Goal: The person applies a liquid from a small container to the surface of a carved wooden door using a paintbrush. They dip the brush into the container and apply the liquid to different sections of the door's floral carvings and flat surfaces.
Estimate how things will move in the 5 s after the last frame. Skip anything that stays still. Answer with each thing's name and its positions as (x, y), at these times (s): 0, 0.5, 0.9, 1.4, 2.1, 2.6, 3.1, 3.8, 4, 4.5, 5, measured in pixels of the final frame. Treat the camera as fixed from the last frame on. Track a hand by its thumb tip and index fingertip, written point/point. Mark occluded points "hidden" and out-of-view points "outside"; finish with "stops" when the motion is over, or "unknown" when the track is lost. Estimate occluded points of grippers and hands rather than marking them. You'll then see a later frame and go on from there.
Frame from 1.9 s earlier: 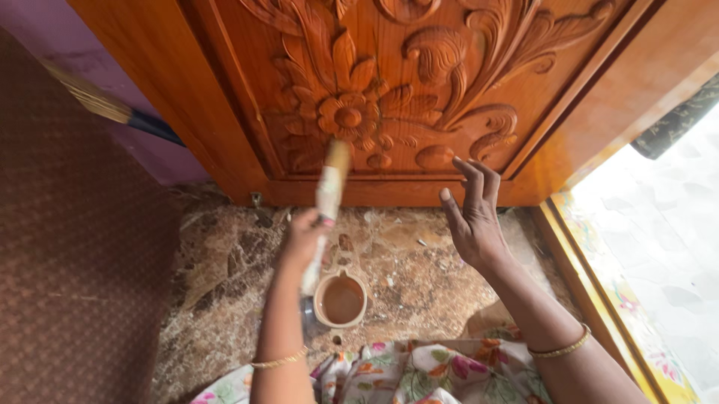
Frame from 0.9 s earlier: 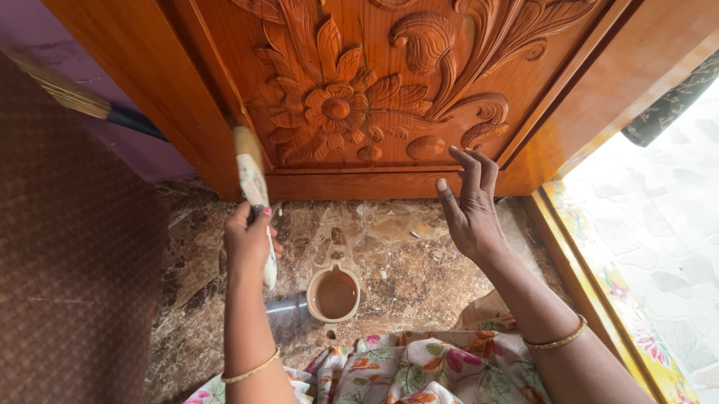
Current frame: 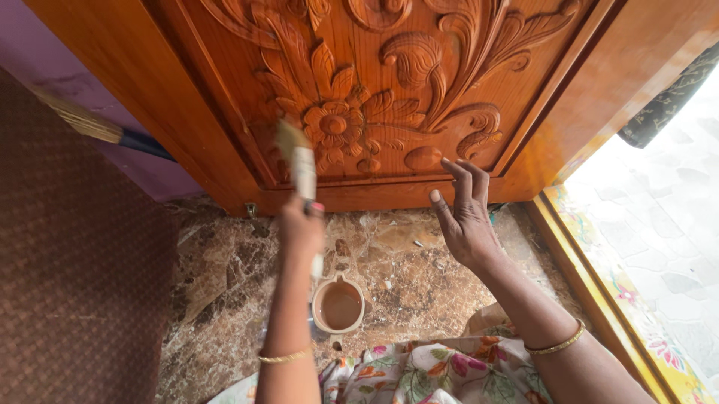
white-handled paintbrush: (304, 180) (261, 172) (350, 177) (372, 178) (307, 170) (329, 199) (376, 180) (368, 180) (330, 195) (406, 192) (379, 185)
left hand: (317, 204)/(306, 193) (287, 198)/(274, 190) (359, 212)/(358, 213) (375, 205)/(372, 196) (322, 203)/(319, 193) (341, 228)/(327, 206) (383, 215)/(371, 195) (382, 209)/(383, 219) (345, 218)/(348, 213) (408, 221)/(407, 223) (395, 212)/(393, 212)
right hand: (433, 192)/(444, 159) (435, 191)/(447, 159) (432, 194)/(445, 160) (430, 193)/(443, 159) (433, 193)/(444, 160) (431, 194)/(443, 161) (434, 195)/(445, 162) (443, 194)/(456, 161) (447, 192)/(460, 158) (444, 191)/(455, 159) (448, 189)/(460, 156)

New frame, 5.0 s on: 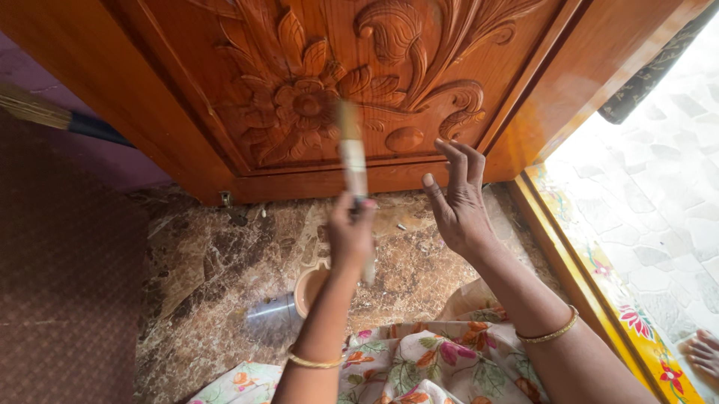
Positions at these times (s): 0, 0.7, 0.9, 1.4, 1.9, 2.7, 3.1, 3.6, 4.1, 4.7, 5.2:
white-handled paintbrush: (355, 174) (324, 174) (380, 172) (329, 182) (346, 194) (327, 190) (339, 207) (292, 187) (290, 202) (383, 202) (332, 191)
left hand: (372, 201)/(371, 201) (345, 200)/(340, 195) (388, 202)/(388, 197) (340, 213)/(329, 199) (353, 224)/(336, 203) (340, 219)/(328, 202) (346, 230)/(332, 209) (313, 214)/(298, 201) (313, 228)/(298, 211) (384, 226)/(384, 227) (345, 206)/(350, 203)
right hand: (425, 177)/(437, 141) (424, 176)/(436, 141) (424, 177)/(437, 141) (423, 177)/(436, 143) (421, 179)/(434, 142) (421, 178)/(432, 143) (418, 180)/(429, 144) (414, 181)/(425, 147) (411, 179)/(423, 144) (420, 177)/(432, 142) (428, 177)/(440, 143)

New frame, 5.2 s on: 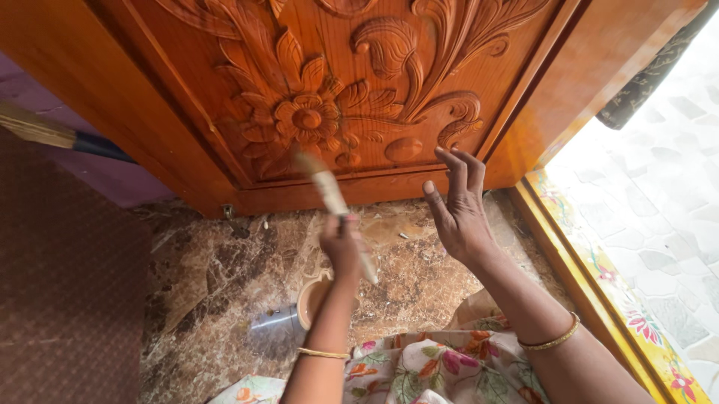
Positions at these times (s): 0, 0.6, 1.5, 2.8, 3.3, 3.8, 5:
white-handled paintbrush: (333, 199) (311, 195) (347, 200) (430, 191) (373, 181) (361, 178) (382, 161)
left hand: (346, 213)/(351, 210) (338, 220)/(338, 217) (361, 228)/(352, 214) (432, 213)/(430, 206) (392, 203)/(391, 197) (376, 200)/(374, 192) (399, 185)/(395, 177)
right hand: (426, 184)/(437, 149) (440, 175)/(452, 142) (450, 176)/(464, 142) (451, 176)/(465, 142) (457, 177)/(469, 142) (472, 176)/(487, 142) (462, 177)/(473, 144)

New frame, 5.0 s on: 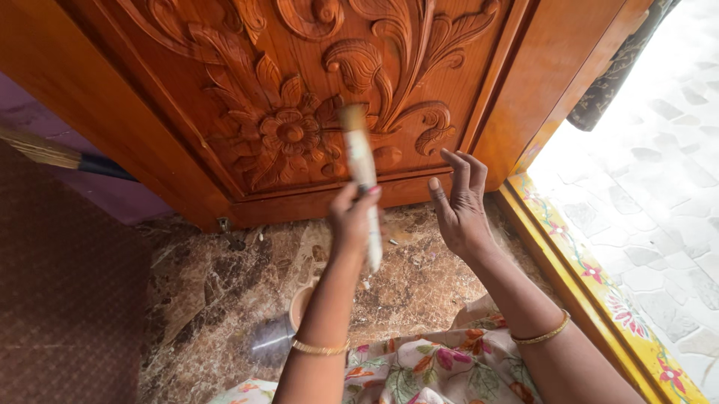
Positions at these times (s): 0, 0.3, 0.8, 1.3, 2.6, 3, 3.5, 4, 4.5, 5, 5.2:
white-handled paintbrush: (362, 168) (371, 161) (330, 164) (386, 172) (384, 170) (358, 160) (375, 159) (406, 162) (328, 159) (339, 149) (320, 137)
beige plastic mug with spout: (308, 310) (308, 310) (308, 310) (308, 310) (308, 310) (308, 310) (299, 307) (265, 259) (202, 252) (207, 229) (198, 227)
left hand: (377, 190)/(374, 183) (380, 184)/(380, 174) (348, 189)/(349, 185) (403, 212)/(374, 183) (316, 300)/(300, 312) (324, 322)/(317, 330) (303, 300)/(292, 305) (257, 262)/(259, 267) (215, 266)/(219, 262) (235, 254)/(238, 248) (227, 257)/(233, 249)
right hand: (432, 180)/(442, 150) (433, 182)/(440, 154) (429, 183)/(436, 155) (421, 180)/(381, 206) (380, 184)/(381, 187) (356, 169)/(357, 176) (369, 177)/(367, 185) (388, 186)/(391, 179) (328, 184)/(326, 169) (329, 181)/(340, 156) (314, 174)/(322, 148)

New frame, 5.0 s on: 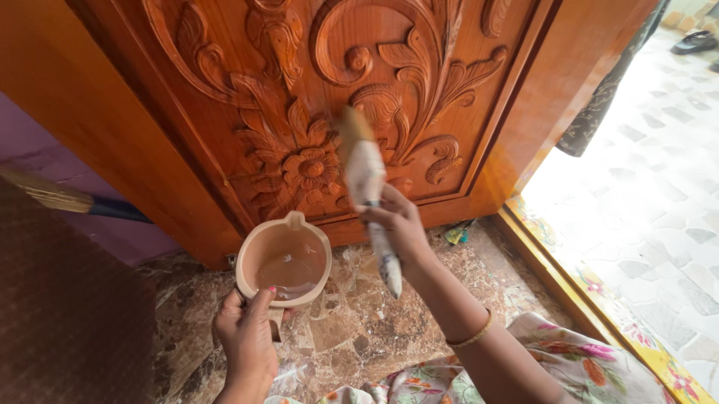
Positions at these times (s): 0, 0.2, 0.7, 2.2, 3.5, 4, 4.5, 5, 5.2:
white-handled paintbrush: (365, 180) (349, 170) (402, 171) (443, 198) (395, 243) (337, 243) (393, 223) (441, 213) (430, 215)
beige plastic mug with spout: (284, 264) (278, 263) (273, 270) (278, 277) (243, 292) (231, 300) (251, 288) (264, 285) (266, 283)
left hand: (268, 289)/(270, 282) (261, 292)/(265, 283) (257, 296)/(259, 291) (263, 300)/(264, 296) (232, 313)/(230, 307) (222, 318)/(221, 312) (238, 305)/(237, 305) (249, 301)/(249, 299) (250, 299)/(251, 299)
right hand: (359, 210)/(364, 186) (348, 205)/(348, 180) (397, 193)/(403, 167) (448, 218)/(440, 203) (396, 283)/(403, 271) (351, 293)/(349, 263) (393, 274)/(402, 242) (427, 264)/(440, 234) (427, 264)/(440, 232)

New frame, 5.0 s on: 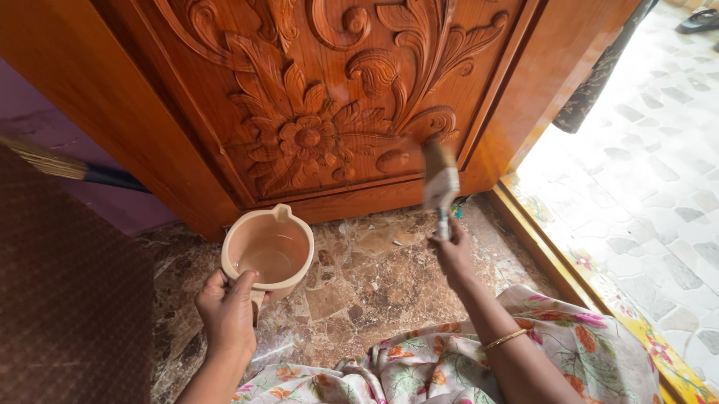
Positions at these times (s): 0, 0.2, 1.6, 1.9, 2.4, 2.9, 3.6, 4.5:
white-handled paintbrush: (442, 191) (431, 193) (417, 202) (407, 208) (389, 199) (406, 194) (437, 175) (398, 184)
beige plastic mug with spout: (267, 250) (269, 249) (267, 255) (266, 252) (269, 253) (280, 252) (284, 249) (288, 251)
left hand: (251, 271)/(251, 269) (252, 268)/(253, 268) (249, 275)/(248, 274) (250, 273)/(249, 270) (252, 271)/(251, 269) (262, 270)/(262, 269) (267, 268)/(268, 268) (272, 269)/(271, 266)
right hand: (427, 240)/(440, 211) (426, 240)/(440, 210) (421, 244)/(427, 218) (409, 252)/(416, 230) (401, 242)/(401, 213) (418, 244)/(420, 210) (441, 230)/(441, 201) (414, 236)/(418, 201)

